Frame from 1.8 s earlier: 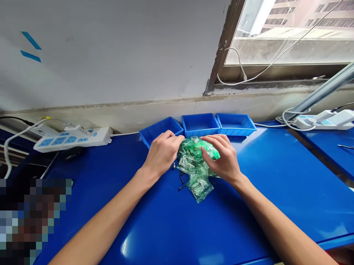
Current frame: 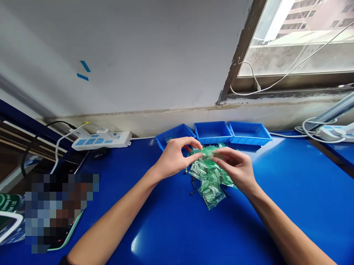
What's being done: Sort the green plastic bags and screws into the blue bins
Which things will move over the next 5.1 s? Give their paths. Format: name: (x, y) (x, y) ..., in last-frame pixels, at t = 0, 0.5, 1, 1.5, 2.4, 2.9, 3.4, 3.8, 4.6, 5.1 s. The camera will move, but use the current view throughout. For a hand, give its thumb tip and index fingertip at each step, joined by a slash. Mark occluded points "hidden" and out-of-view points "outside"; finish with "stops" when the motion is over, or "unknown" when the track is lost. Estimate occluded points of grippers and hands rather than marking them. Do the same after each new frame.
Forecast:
green plastic bag of screws: (208, 155) (182, 134) (175, 142) (175, 142) (175, 142) hidden hidden hidden hidden hidden
green plastic bag of screws: hidden hidden hidden (198, 153) (212, 149) (182, 141) (177, 141) (173, 141) (173, 141) hidden
green plastic bag of screws: hidden hidden hidden hidden hidden hidden hidden hidden (214, 151) (184, 136)
left hand: (204, 154)/(203, 151) (175, 134)/(180, 135) (193, 152)/(204, 147) (189, 150)/(197, 149) (208, 154)/(210, 140) (177, 140)/(180, 143) (179, 146)/(184, 141) (194, 153)/(200, 144) (210, 156)/(212, 144) (179, 136)/(185, 136)
right hand: (210, 157)/(211, 153) (221, 150)/(219, 144) (222, 150)/(218, 146) (220, 151)/(218, 147) (215, 156)/(216, 151) (219, 151)/(219, 145) (216, 154)/(209, 149) (209, 159)/(204, 147) (212, 157)/(212, 156) (215, 152)/(217, 145)

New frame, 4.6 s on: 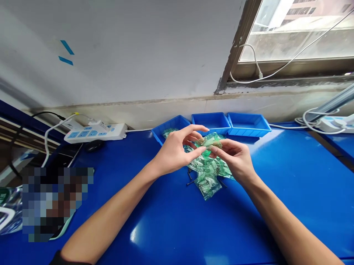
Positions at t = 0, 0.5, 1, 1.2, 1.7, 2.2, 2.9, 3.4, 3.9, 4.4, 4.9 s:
green plastic bag of screws: (210, 142) (179, 127) (176, 129) (175, 130) (172, 132) hidden hidden hidden hidden hidden hidden
green plastic bag of screws: hidden hidden hidden (211, 147) (208, 144) (177, 131) hidden hidden hidden hidden hidden
green plastic bag of screws: hidden hidden hidden hidden hidden (220, 149) (220, 149) (206, 143) (177, 128) stops
left hand: (206, 148)/(209, 135) (174, 128)/(182, 128) (186, 135)/(185, 131) (189, 136)/(188, 133) (204, 144)/(203, 139) (174, 126)/(177, 127) (192, 137)/(195, 129) (200, 141)/(201, 138) (179, 131)/(178, 136) (189, 138)/(188, 139) (207, 148)/(206, 142)
right hand: (209, 148)/(209, 148) (212, 144)/(214, 136) (204, 153)/(200, 142) (208, 149)/(204, 142) (213, 146)/(216, 136) (227, 138)/(225, 133) (222, 142)/(215, 139) (212, 145)/(215, 131) (219, 146)/(222, 141) (216, 151)/(226, 146) (226, 137)/(229, 131)

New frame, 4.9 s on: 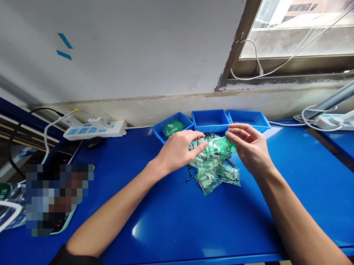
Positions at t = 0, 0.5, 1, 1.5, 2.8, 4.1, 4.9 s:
green plastic bag of screws: (226, 146) (202, 132) (178, 125) (175, 126) hidden hidden hidden
green plastic bag of screws: hidden (223, 147) (231, 142) (229, 143) (176, 124) hidden hidden
green plastic bag of screws: (230, 175) (230, 175) (230, 175) (230, 175) (230, 175) (206, 140) hidden
left hand: (207, 144)/(206, 139) (197, 133)/(197, 132) (180, 129)/(179, 132) (201, 143)/(200, 144) (177, 127)/(173, 134) (202, 135)/(201, 133) (207, 144)/(208, 137)
right hand: (226, 133)/(229, 128) (220, 135)/(223, 134) (229, 144)/(228, 136) (234, 145)/(228, 135) (218, 150)/(223, 150) (216, 142)/(219, 140) (219, 148)/(228, 142)

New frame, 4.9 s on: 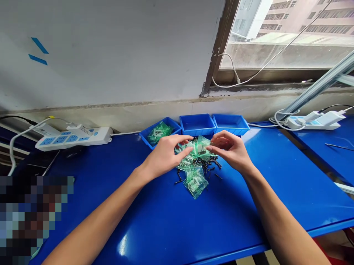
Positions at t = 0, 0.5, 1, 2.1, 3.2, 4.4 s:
green plastic bag of screws: (200, 147) (197, 149) (160, 133) hidden hidden hidden
green plastic bag of screws: hidden hidden (209, 149) (171, 133) (162, 132) hidden
green plastic bag of screws: (196, 185) (196, 185) (196, 185) (196, 185) (199, 150) hidden
left hand: (193, 148)/(194, 140) (195, 148)/(191, 146) (161, 134)/(160, 136) (171, 132)/(176, 132) (198, 154)/(197, 150) (168, 136)/(170, 136)
right hand: (204, 151)/(212, 144) (203, 152)/(207, 143) (208, 151)/(200, 140) (190, 164)/(196, 154) (199, 157)/(204, 153) (193, 152)/(189, 145)

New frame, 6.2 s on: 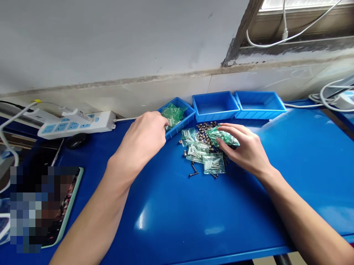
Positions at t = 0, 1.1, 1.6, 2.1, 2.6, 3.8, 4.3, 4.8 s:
green plastic bag of screws: (222, 138) (198, 123) (171, 117) hidden hidden hidden hidden hidden
green plastic bag of screws: (213, 164) (213, 164) (213, 164) (217, 146) (211, 132) hidden hidden hidden
green plastic bag of screws: hidden hidden hidden hidden hidden (231, 127) (215, 135) (198, 113)
left hand: (168, 125)/(171, 130) (192, 123)/(197, 122) (163, 124)/(166, 128) (176, 120)/(180, 122) (204, 133)/(205, 130) (190, 122)/(189, 112) (212, 135)/(211, 127) (194, 112)/(198, 111)
right hand: (217, 139)/(214, 132) (217, 140)/(222, 128) (209, 171)/(213, 151) (210, 150)/(216, 137) (224, 135)/(224, 126) (229, 129)/(225, 123) (218, 139)/(217, 130) (220, 135)/(220, 125)

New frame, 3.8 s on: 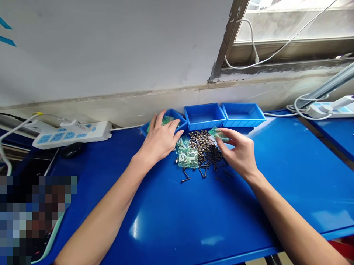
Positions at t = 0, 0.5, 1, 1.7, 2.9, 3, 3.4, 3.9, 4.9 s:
green plastic bag of screws: (218, 135) (203, 142) (187, 123) hidden hidden hidden hidden hidden hidden
green plastic bag of screws: (188, 158) (188, 158) (188, 158) (187, 158) (172, 121) (176, 120) (171, 121) hidden hidden
green plastic bag of screws: (183, 144) (183, 144) (183, 144) (183, 144) (183, 144) (183, 144) (183, 144) (184, 144) (201, 144)
left hand: (181, 131)/(181, 121) (199, 143)/(199, 135) (184, 123)/(187, 121) (176, 121)/(183, 121) (171, 111)/(177, 113) (174, 117)/(181, 119) (173, 116)/(177, 112) (180, 139)/(182, 140) (201, 142)/(205, 134)
right hand: (216, 137)/(212, 132) (205, 146)/(205, 138) (206, 143)/(207, 133) (190, 162)/(190, 151) (206, 143)/(209, 132) (207, 142)/(209, 132) (207, 143)/(209, 132) (207, 142)/(209, 133) (202, 147)/(203, 145)

